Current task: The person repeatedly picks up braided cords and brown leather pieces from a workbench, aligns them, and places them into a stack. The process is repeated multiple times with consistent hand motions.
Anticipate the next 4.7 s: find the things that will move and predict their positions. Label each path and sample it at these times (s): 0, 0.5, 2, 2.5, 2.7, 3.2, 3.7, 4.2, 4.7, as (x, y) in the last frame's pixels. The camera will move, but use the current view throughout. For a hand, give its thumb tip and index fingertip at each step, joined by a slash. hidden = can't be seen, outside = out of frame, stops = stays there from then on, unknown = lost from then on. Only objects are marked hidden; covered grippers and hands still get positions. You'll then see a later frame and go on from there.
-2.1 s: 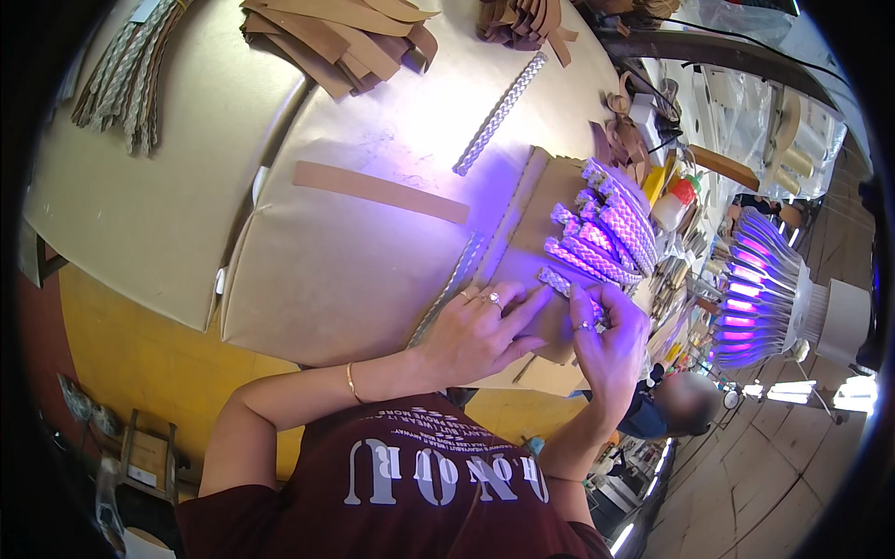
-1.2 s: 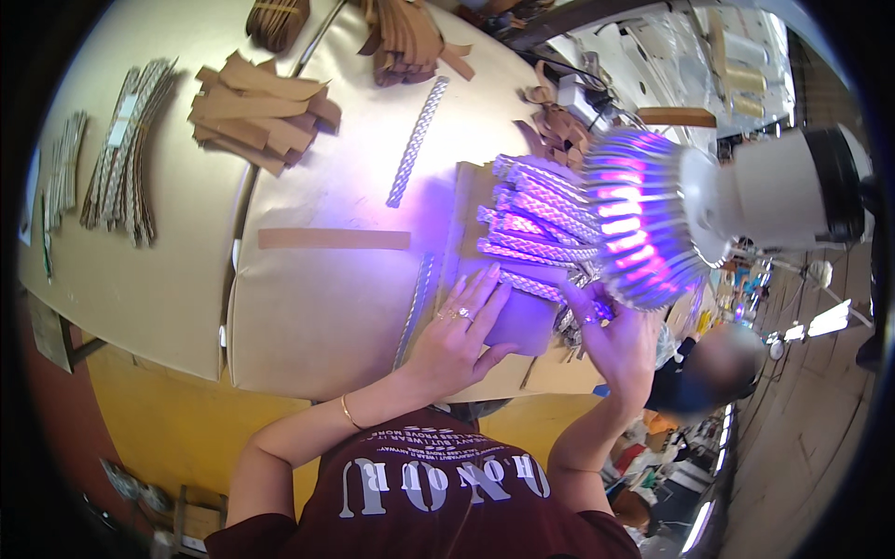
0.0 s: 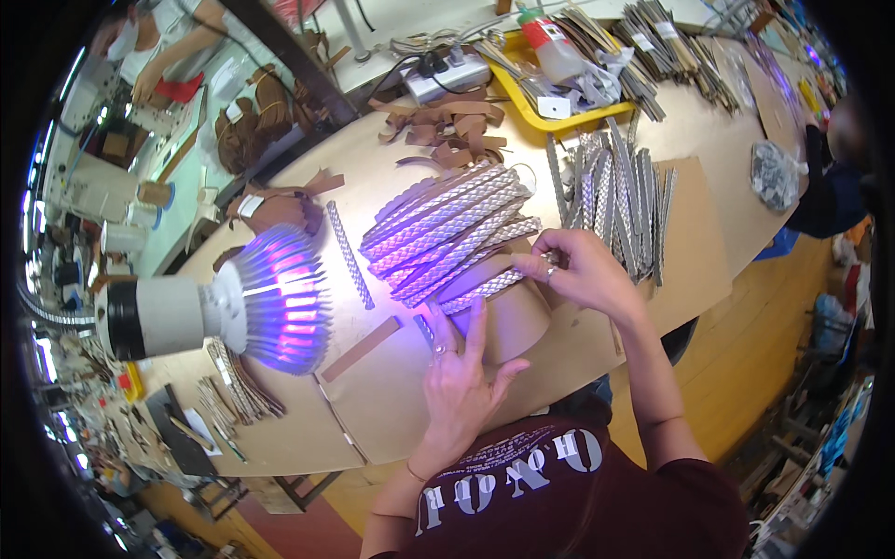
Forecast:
silver braided cord with leather backing: (488, 288) (488, 290) (494, 286) (458, 209) (466, 199) hidden hidden hidden hidden
brown leather strip: (361, 349) (361, 349) (361, 349) (361, 349) (361, 349) (361, 349) (361, 349) (353, 350) (466, 386)
left hand: (528, 361)/(472, 299) (521, 368)/(460, 305) (502, 364)/(447, 333) (478, 258)/(413, 206) (460, 242)/(412, 191) (518, 380)/(516, 363) (497, 389)/(491, 375) (401, 323)/(381, 313) (439, 389)/(436, 374)
right hand: (516, 262)/(542, 267) (511, 267)/(526, 274) (552, 240)/(542, 253) (498, 172)/(510, 166) (553, 179)/(567, 173) (659, 222)/(671, 217) (671, 206)/(671, 202) (679, 207)/(687, 200) (550, 402)/(545, 317)

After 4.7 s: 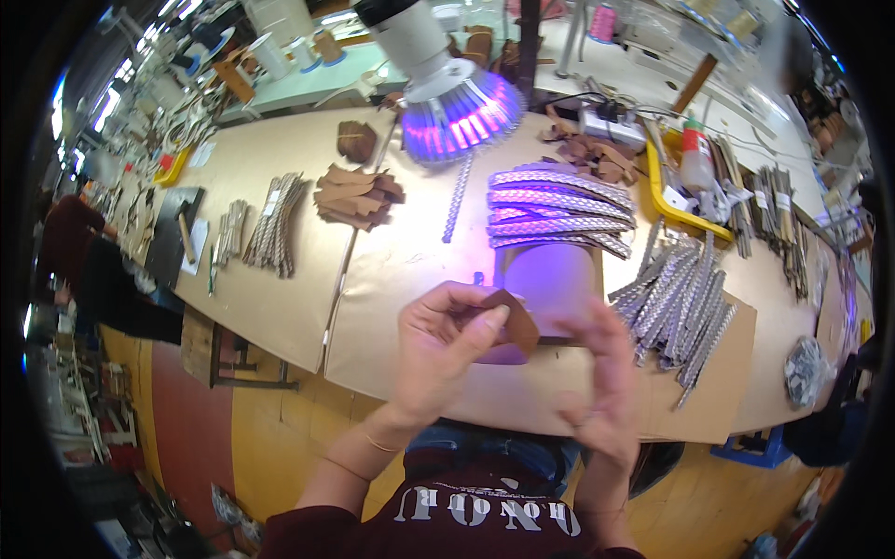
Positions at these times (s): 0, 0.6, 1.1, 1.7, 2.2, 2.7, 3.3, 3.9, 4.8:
brown leather strip: (515, 319) (554, 289) stops
silver braided cord: hidden hidden (707, 348) (740, 357) (707, 338) (744, 344) (644, 350) (577, 231) (533, 213)
left hand: (488, 308)/(494, 295) (493, 286)/(476, 263) (459, 298)/(446, 268) (495, 374)/(499, 363) (635, 390)/(646, 354) (658, 351)/(660, 341) (649, 322)/(657, 300) (527, 183)/(535, 183) (469, 212)/(469, 201)
right hand: (570, 387)/(606, 311) (587, 288)/(604, 269) (721, 347)/(725, 350) (748, 346)/(741, 348) (704, 338)/(703, 337) (743, 342)/(737, 338) (665, 358)/(621, 351) (639, 272)/(600, 248) (622, 242)/(615, 218)

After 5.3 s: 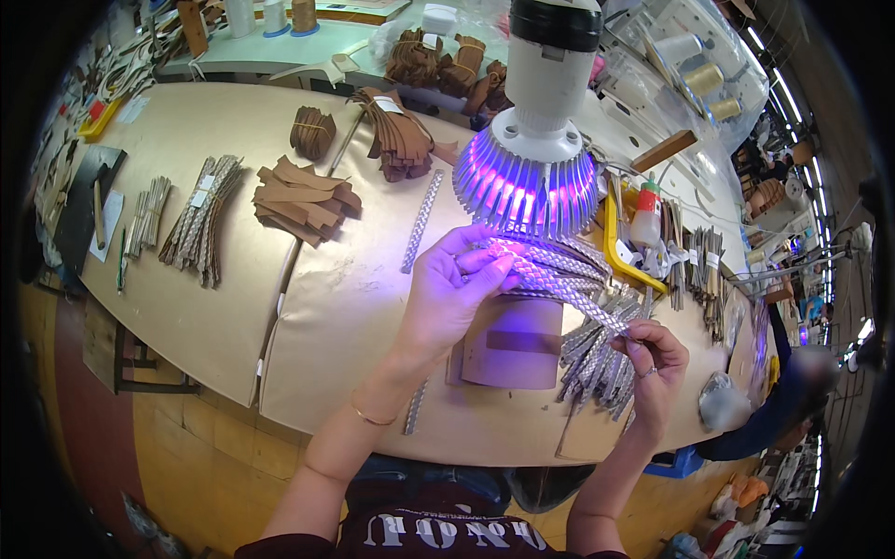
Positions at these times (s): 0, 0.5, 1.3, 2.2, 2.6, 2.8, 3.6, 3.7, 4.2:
silver braided cord: (559, 288) (547, 327) (523, 341) (521, 343) (531, 345) (537, 347) (539, 349) (537, 349) (527, 345)
left hand: (507, 260)/(500, 236) (523, 344)/(515, 311) (515, 410)/(520, 377) (521, 414)/(519, 380) (532, 408)/(520, 363) (526, 408)/(515, 364) (534, 412)/(523, 346) (531, 413)/(522, 343) (512, 410)/(513, 342)
right hand: (629, 344)/(631, 326) (555, 336)/(571, 326) (534, 336)/(556, 306) (533, 337)/(557, 312) (541, 341)/(563, 325) (549, 338)/(574, 336) (551, 348)/(574, 349) (559, 347)/(577, 351) (563, 340)/(563, 353)

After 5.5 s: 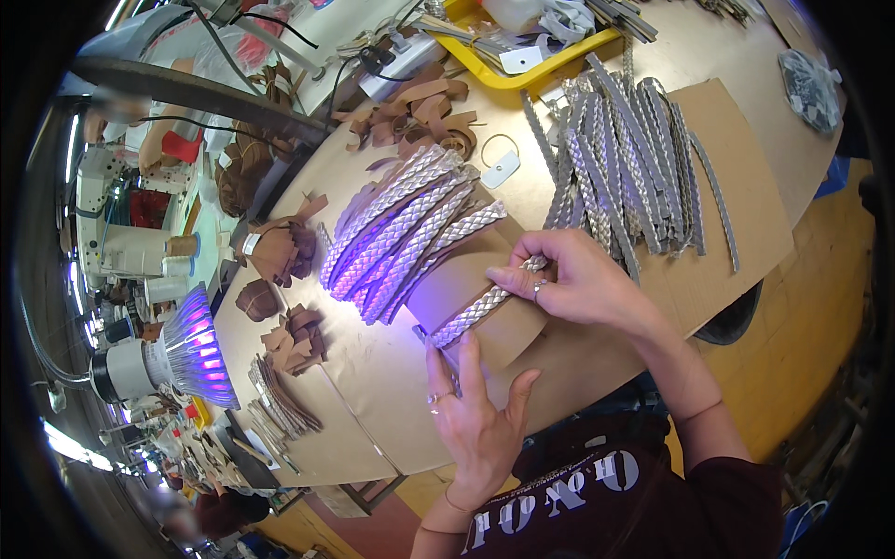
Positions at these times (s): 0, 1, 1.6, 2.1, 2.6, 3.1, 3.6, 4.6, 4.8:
silver braided cord: (485, 303) (481, 305) (494, 265) (395, 243) (396, 240) hidden hidden hidden hidden
left hand: (535, 370)/(464, 330) (530, 359)/(461, 329) (545, 330)/(479, 298) (472, 316)/(355, 296) (422, 311)/(359, 287) (409, 344)/(396, 338) (307, 318)/(295, 316) (325, 249)/(280, 226) (329, 245)/(291, 223)
right hand: (493, 282)/(520, 277) (519, 263)/(534, 269) (545, 216)/(540, 199) (435, 185)/(429, 164) (536, 174)/(538, 155) (569, 270)/(569, 263) (543, 298)/(545, 289) (549, 287)/(551, 282) (564, 264)/(571, 256)

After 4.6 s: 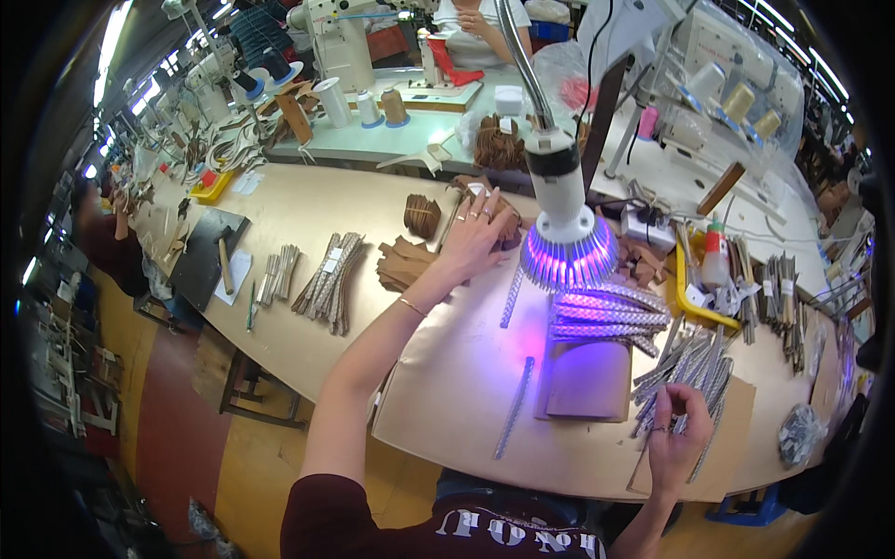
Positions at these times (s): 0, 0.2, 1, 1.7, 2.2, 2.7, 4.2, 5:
large banded bundle of brown leather strips: (487, 210) (489, 211) (472, 276) (460, 287) (461, 312) (443, 300) (446, 326) (481, 231)
thin stack of brown leather strips: hidden hidden hidden hidden hidden hidden (472, 325) (510, 382)
left hand: (503, 252)/(505, 207) (504, 253)/(505, 213) (465, 253)/(457, 250) (453, 276)/(450, 259) (445, 272)/(462, 270) (431, 281)/(457, 276) (462, 328)/(465, 312) (513, 214)/(493, 208)
right hand: (663, 394)/(669, 391) (679, 388)/(684, 387) (496, 267)/(503, 265) (473, 269)/(488, 261) (472, 278)/(504, 255) (471, 309)/(493, 285) (469, 350)/(493, 297) (506, 367)/(487, 352)

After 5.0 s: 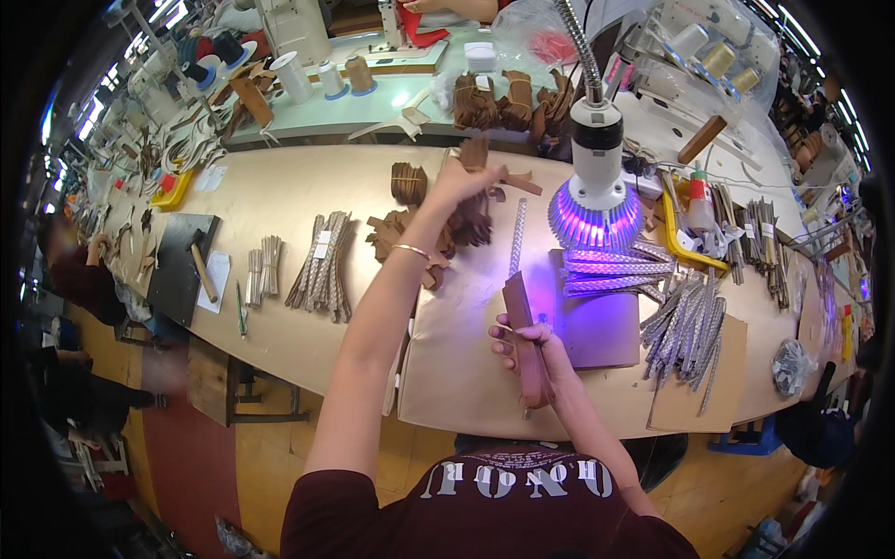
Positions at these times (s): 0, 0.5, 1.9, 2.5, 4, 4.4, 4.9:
large banded bundle of brown leather strips: (471, 193) (491, 209) (491, 209) (491, 209) (491, 209) (491, 209) hidden
thin stack of brown leather strips: (526, 342) (514, 331) (522, 335) (498, 316) (498, 323) (503, 316) (503, 316)
brown leather strip: hidden hidden hidden hidden (499, 297) (660, 387) (605, 338)
left hand: (506, 173)/(480, 167) (484, 280)/(489, 277) (499, 347)/(515, 327) (484, 326)/(481, 290) (491, 275)/(492, 277) (488, 277)/(479, 261) (578, 332)/(578, 329)
right hand: (522, 328)/(498, 315) (508, 324)/(489, 314) (518, 345)/(540, 322) (488, 370)/(520, 370) (514, 319)/(515, 310) (667, 379)/(668, 368) (636, 341)/(635, 320)

